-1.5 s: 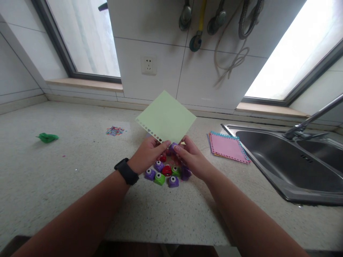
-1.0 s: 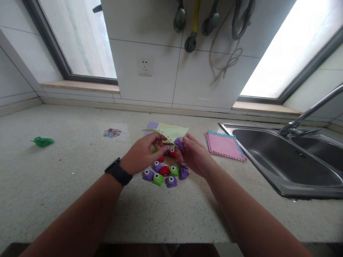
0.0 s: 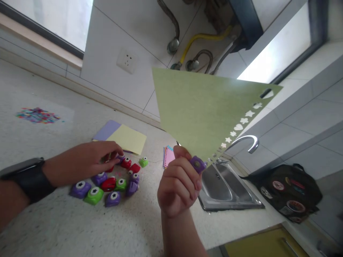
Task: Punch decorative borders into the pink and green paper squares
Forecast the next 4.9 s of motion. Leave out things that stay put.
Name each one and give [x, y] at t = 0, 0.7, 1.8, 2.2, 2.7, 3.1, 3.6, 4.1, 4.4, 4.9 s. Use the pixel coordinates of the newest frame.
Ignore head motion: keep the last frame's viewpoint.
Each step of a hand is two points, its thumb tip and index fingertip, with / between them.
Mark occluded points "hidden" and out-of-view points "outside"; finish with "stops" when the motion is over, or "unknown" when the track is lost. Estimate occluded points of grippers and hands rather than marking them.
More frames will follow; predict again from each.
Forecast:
light green paper square: [206, 111] [161, 135] [115, 133] [118, 126] stops
purple craft punch: [197, 165] [159, 154] [125, 161] [125, 160] [124, 160] [124, 159] [124, 159] [124, 158] [124, 158] [127, 157]
left hand: [117, 163]/[122, 157] [119, 147]/[124, 148] [119, 141]/[115, 148] [119, 139]/[122, 139] stops
right hand: [198, 156]/[198, 163] [168, 151]/[161, 151] [126, 160]/[121, 163] [125, 159]/[123, 164] [125, 157]/[123, 162] [124, 156]/[125, 163] [125, 156]/[126, 164] [125, 155]/[125, 163] [124, 155]/[125, 162] [128, 154]/[128, 161]

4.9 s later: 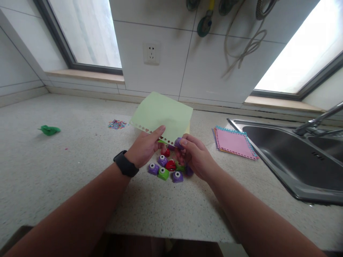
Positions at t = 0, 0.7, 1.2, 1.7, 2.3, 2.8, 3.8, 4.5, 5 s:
light green paper square: [162, 118] [166, 121] [172, 129] [172, 135] [178, 127] [181, 124] [172, 114] [169, 113] [149, 97]
purple craft punch: [179, 143] [182, 147] hidden hidden [179, 154] stops
left hand: [166, 126]/[170, 126] [161, 129]/[165, 122] [162, 135]/[168, 127] [163, 140]/[169, 134] [160, 128]/[157, 137] [163, 132]/[159, 141] [159, 127]/[154, 136] [159, 127]/[156, 134] [146, 116]/[142, 122]
right hand: [179, 139]/[181, 146] [178, 145]/[179, 146] [178, 156]/[178, 151] [190, 135]/[187, 137] [193, 131]/[192, 132] [196, 129]/[194, 130] [197, 129]/[196, 126] [194, 135]/[192, 137] [189, 142]/[187, 141]

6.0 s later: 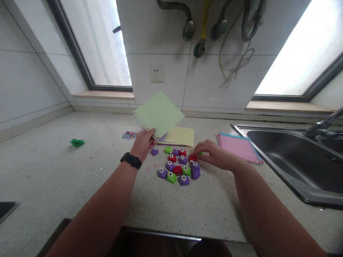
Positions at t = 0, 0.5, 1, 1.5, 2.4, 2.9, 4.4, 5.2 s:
light green paper square: [159, 116] [160, 117] [165, 118] [165, 122] [171, 127] [176, 128] stops
purple craft punch: [195, 165] [195, 165] [194, 156] [205, 133] [202, 136] [196, 140] [182, 150] [181, 150]
left hand: [157, 130]/[154, 135] [158, 131]/[154, 136] [164, 134]/[161, 141] [171, 140]/[167, 151] [175, 144]/[169, 155] [175, 145]/[170, 156] [177, 144]/[170, 155] [178, 144]/[171, 155]
right hand: [196, 157]/[192, 158] [194, 155]/[192, 153] [196, 155]/[195, 156] [202, 140]/[210, 129] [197, 142]/[203, 134] [196, 137]/[196, 144] [180, 146]/[182, 154] [179, 146]/[182, 154]

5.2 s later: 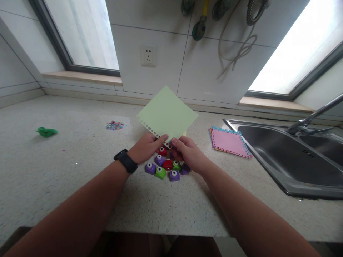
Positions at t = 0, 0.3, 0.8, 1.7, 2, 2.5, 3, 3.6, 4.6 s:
light green paper square: [167, 116] [167, 116] [165, 115] [157, 108] [158, 108] [157, 109] [153, 107] stops
purple craft punch: [173, 143] [173, 142] [173, 141] [184, 154] [183, 157] [184, 160] stops
left hand: [169, 136]/[162, 148] [169, 136]/[163, 147] [169, 136]/[161, 147] [161, 130]/[153, 145] [161, 130]/[152, 145] [159, 130]/[151, 144] [157, 127]/[150, 143] stops
right hand: [170, 138]/[174, 147] [170, 138]/[173, 147] [170, 137]/[172, 146] [181, 154]/[184, 152] [180, 158]/[184, 159] [183, 146]/[184, 151] [177, 148]/[173, 148] [181, 139]/[179, 129] [187, 136]/[184, 128]

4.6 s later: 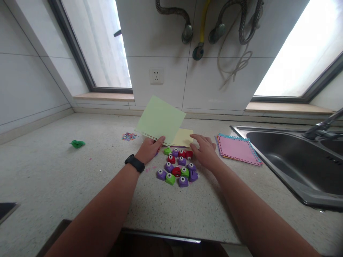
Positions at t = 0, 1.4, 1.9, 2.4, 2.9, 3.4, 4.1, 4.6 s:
light green paper square: [160, 121] [161, 124] [158, 129] [160, 129] [169, 130] [176, 130] stops
green craft punch: [170, 178] [211, 128] [212, 138] [207, 138] [198, 142] [189, 147] [185, 150] [185, 150]
left hand: [165, 138]/[159, 151] [169, 141]/[167, 151] [171, 144]/[169, 152] [172, 145]/[170, 154] [173, 147]/[169, 155] [179, 148]/[170, 159] stops
right hand: [193, 144]/[191, 137] [212, 136]/[217, 128] [207, 147]/[221, 134] [203, 147]/[212, 135] [196, 144]/[196, 142] [190, 142]/[189, 151] [185, 146]/[189, 154] [184, 145]/[188, 152]

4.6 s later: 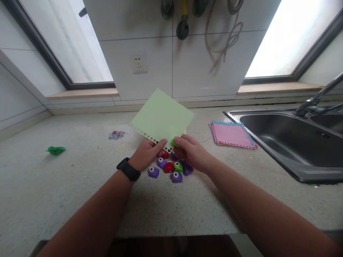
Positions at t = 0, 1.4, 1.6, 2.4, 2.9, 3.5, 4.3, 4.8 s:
light green paper square: [162, 120] [160, 120] [159, 120] [150, 113] [152, 114] [154, 115] [155, 115] [149, 115]
green craft punch: [176, 142] [174, 142] [174, 141] [183, 149] [188, 154] [186, 156] stops
red craft punch: [175, 146] [175, 146] [175, 146] [175, 146] [175, 146] [175, 146] [175, 146] [188, 122]
left hand: [168, 140]/[161, 155] [168, 140]/[161, 154] [167, 140]/[161, 153] [159, 132]/[160, 144] [158, 132]/[161, 139] [157, 132]/[160, 137] [157, 133]/[158, 142] [158, 133]/[159, 133]
right hand: [173, 137]/[179, 144] [171, 138]/[175, 143] [172, 137]/[174, 143] [180, 137]/[181, 143] [183, 148]/[190, 154] [181, 155]/[185, 159] [175, 147]/[174, 144] [189, 123]/[192, 120]

